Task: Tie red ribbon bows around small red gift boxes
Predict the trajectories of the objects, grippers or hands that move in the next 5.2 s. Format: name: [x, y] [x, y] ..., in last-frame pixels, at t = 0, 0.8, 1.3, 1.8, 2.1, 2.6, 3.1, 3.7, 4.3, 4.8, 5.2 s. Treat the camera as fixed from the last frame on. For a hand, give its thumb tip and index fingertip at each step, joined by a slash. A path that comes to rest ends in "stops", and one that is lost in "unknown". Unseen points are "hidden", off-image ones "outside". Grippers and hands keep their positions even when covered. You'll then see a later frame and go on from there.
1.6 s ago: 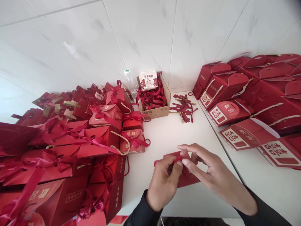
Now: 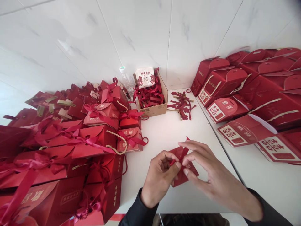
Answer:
small red gift box: [182, 167] [180, 166] [181, 166] [180, 166] [180, 166] [180, 166] [180, 167] [180, 167] [179, 167] [178, 166] [177, 163]
red satin ribbon: [181, 158] [176, 163] [177, 161] [177, 163] [179, 164] [178, 164] [178, 164] [178, 165] [177, 164] [175, 162] [174, 160]
left hand: [184, 162]/[177, 163] [170, 165]/[178, 163] [169, 164]/[174, 167] [168, 170]/[171, 170] [166, 173]/[172, 173] [161, 175]/[168, 176] [166, 171]/[167, 176] [164, 169]/[167, 167] [164, 165]/[165, 164] [162, 162]/[165, 164] [168, 162]/[166, 161]
right hand: [186, 166]/[183, 166] [181, 162]/[173, 156] [184, 156]/[183, 161] [187, 153]/[186, 153] [188, 152]/[186, 151] [191, 153]/[189, 153] [189, 154]/[187, 152] [190, 154]/[185, 150] [189, 153]/[186, 153] stops

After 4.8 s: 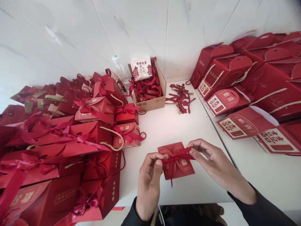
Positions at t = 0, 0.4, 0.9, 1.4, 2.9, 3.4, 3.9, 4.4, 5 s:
left hand: [160, 158]/[163, 160] [166, 158]/[164, 157] [163, 158]/[157, 163] [153, 154]/[151, 163] [164, 158]/[165, 163] [158, 162]/[158, 159] [160, 162]/[163, 164] [168, 168]/[167, 169] [160, 160]/[161, 164]
right hand: [189, 148]/[187, 151] [187, 148]/[185, 150] [188, 147]/[186, 151] [188, 148]/[186, 152] [186, 142]/[189, 150] [191, 147]/[195, 151] [184, 154]/[186, 157] [190, 148]/[193, 153] [181, 166]/[180, 154]

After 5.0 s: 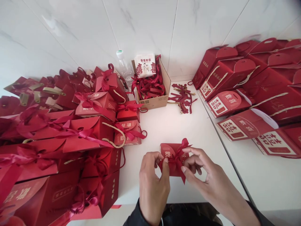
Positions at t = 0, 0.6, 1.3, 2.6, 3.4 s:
small red gift box: [176, 159] [177, 160] [177, 160] [178, 169] [178, 169]
red satin ribbon: [178, 158] [178, 157] [178, 157] [180, 165] [180, 164]
left hand: [163, 158]/[164, 163] [169, 165]/[173, 156] [166, 165]/[172, 160] [153, 173]/[155, 175] [172, 168]/[175, 165]
right hand: [184, 165]/[182, 153] [188, 156]/[187, 151] [188, 140]/[187, 141] [204, 153]/[208, 157] [187, 163]/[185, 165]

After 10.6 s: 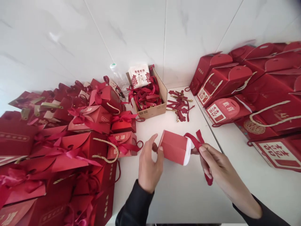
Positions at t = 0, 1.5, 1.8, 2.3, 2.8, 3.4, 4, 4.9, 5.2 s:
small red gift box: [174, 148] [167, 167] [170, 167] [171, 167] [171, 167] [170, 171] [169, 171] [176, 169] [175, 169]
red satin ribbon: [198, 143] [191, 187] [195, 181] [195, 182] [195, 183] [187, 165] [177, 170] [172, 172] [176, 171]
right hand: [199, 147]/[195, 157] [194, 192]/[193, 192] [190, 159]/[194, 171] [186, 161]/[191, 175] [183, 164]/[184, 171] [167, 166]/[167, 173] [162, 167]/[164, 176] [195, 172]/[190, 164] [194, 172]/[190, 172]

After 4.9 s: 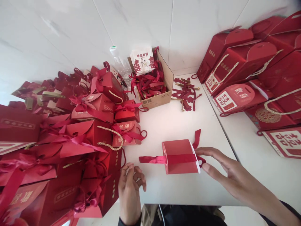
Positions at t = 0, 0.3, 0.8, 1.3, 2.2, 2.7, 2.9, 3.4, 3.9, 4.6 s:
small red gift box: [180, 156] [179, 157] [182, 157] [184, 157] [184, 158] stops
red satin ribbon: [176, 159] [180, 158] [180, 158] [180, 157] [173, 158] [172, 162] [174, 162] [192, 155] [174, 166] [178, 176]
left hand: [138, 164]/[135, 168] [155, 167]/[160, 162] [146, 152]/[147, 154] [149, 157]/[154, 154] [161, 160]/[169, 160] [153, 159]/[166, 161] [158, 160]/[173, 164] [189, 158]/[200, 159] [191, 156]/[199, 164] [185, 159]/[197, 157]
right hand: [201, 159]/[194, 151] [199, 159]/[194, 160] [203, 159]/[203, 158] [206, 158]/[206, 166] [198, 154]/[204, 168] [195, 161]/[199, 166] [196, 157]/[204, 168] [195, 158]/[207, 170] [186, 155]/[172, 142] [192, 153]/[181, 150]

